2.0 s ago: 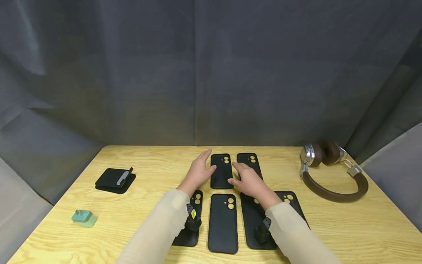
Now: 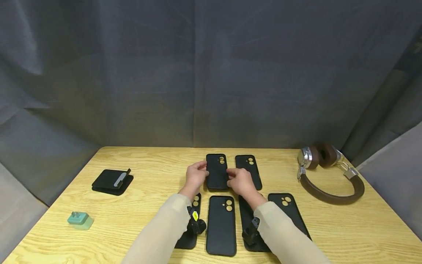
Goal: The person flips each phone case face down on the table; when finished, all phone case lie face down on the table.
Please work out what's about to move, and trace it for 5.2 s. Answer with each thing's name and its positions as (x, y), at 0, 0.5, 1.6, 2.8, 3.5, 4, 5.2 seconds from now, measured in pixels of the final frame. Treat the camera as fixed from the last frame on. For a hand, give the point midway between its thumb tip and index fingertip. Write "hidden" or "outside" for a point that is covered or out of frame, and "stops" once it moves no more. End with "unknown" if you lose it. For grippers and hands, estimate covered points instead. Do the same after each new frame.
black phone case: (217, 172) (214, 168) (216, 172) (216, 171) (217, 165) stops
left hand: (214, 166) (212, 160) (221, 160) (222, 160) (216, 167) (219, 166) (214, 167)
right hand: (234, 175) (231, 174) (224, 181) (221, 175) (225, 167) (228, 166) (233, 174)

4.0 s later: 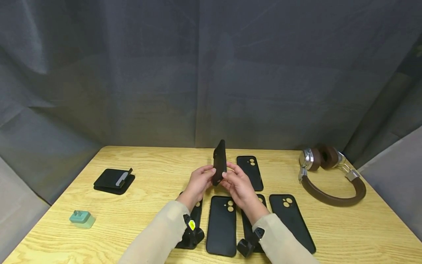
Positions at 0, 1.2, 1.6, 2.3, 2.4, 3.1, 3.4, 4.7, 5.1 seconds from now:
black phone case: (220, 162) (219, 164) (219, 168) stops
left hand: (221, 166) (215, 168) (215, 172) (215, 175) (215, 175) (214, 176) (213, 171) (242, 173) (245, 175)
right hand: (229, 167) (234, 175) (234, 177) (233, 180) (233, 180) (234, 179) (237, 176) (270, 176) (266, 179)

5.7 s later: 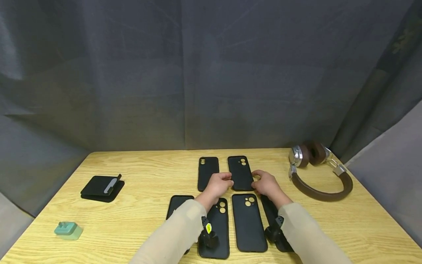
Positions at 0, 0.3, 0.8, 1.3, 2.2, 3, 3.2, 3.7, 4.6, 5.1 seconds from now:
black phone case: (241, 173) (241, 173) (237, 171) (236, 170) (237, 170) (238, 170) (239, 171) (239, 170) (241, 165) (242, 162)
left hand: (238, 176) (237, 175) (234, 171) (236, 168) (241, 166) (245, 166) (246, 166) (246, 165) (237, 166) (240, 170)
right hand: (257, 178) (257, 178) (252, 177) (249, 178) (248, 181) (250, 171) (249, 172) (245, 174) (250, 169) (254, 169)

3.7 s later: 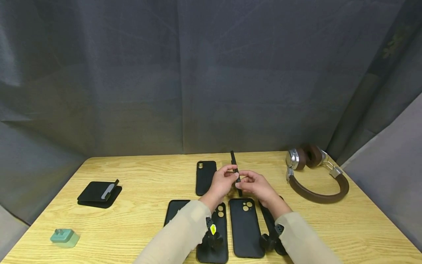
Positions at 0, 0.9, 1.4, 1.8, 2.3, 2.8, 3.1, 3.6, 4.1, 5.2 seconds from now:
black phone case: (237, 173) (239, 168) (239, 165) (240, 165) (238, 168) (238, 172) (238, 174) stops
left hand: (244, 168) (234, 169) (238, 173) (235, 173) (234, 174) (235, 179) (235, 181) (237, 181) (237, 183) (221, 192)
right hand: (242, 177) (248, 172) (252, 172) (256, 176) (254, 177) (254, 181) (254, 183) (255, 184) (255, 185) (234, 191)

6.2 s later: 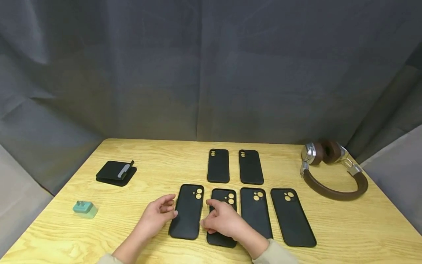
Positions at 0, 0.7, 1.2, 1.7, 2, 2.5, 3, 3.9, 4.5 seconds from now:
black phone case: (187, 211) (187, 212) (187, 212) (185, 207) (184, 204) (182, 205) (183, 207) (187, 208) (189, 208)
left hand: (184, 202) (185, 206) (184, 207) (183, 200) (182, 195) (184, 194) (188, 196) (192, 196) (196, 197)
right hand: (209, 209) (206, 209) (208, 209) (206, 205) (203, 203) (196, 209) (197, 211) (193, 208) (192, 211)

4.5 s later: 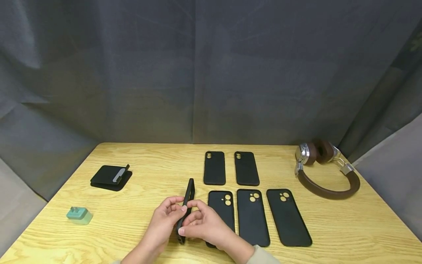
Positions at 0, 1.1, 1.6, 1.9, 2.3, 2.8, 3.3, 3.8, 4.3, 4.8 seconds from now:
black phone case: (186, 210) (187, 203) (184, 202) (184, 204) (182, 210) (180, 214) stops
left hand: (193, 199) (189, 200) (182, 199) (179, 200) (178, 207) (177, 213) (178, 214) (183, 205) (209, 204) (215, 207)
right hand: (189, 214) (194, 209) (199, 213) (201, 214) (198, 217) (197, 222) (199, 223) (212, 213) (233, 221) (236, 225)

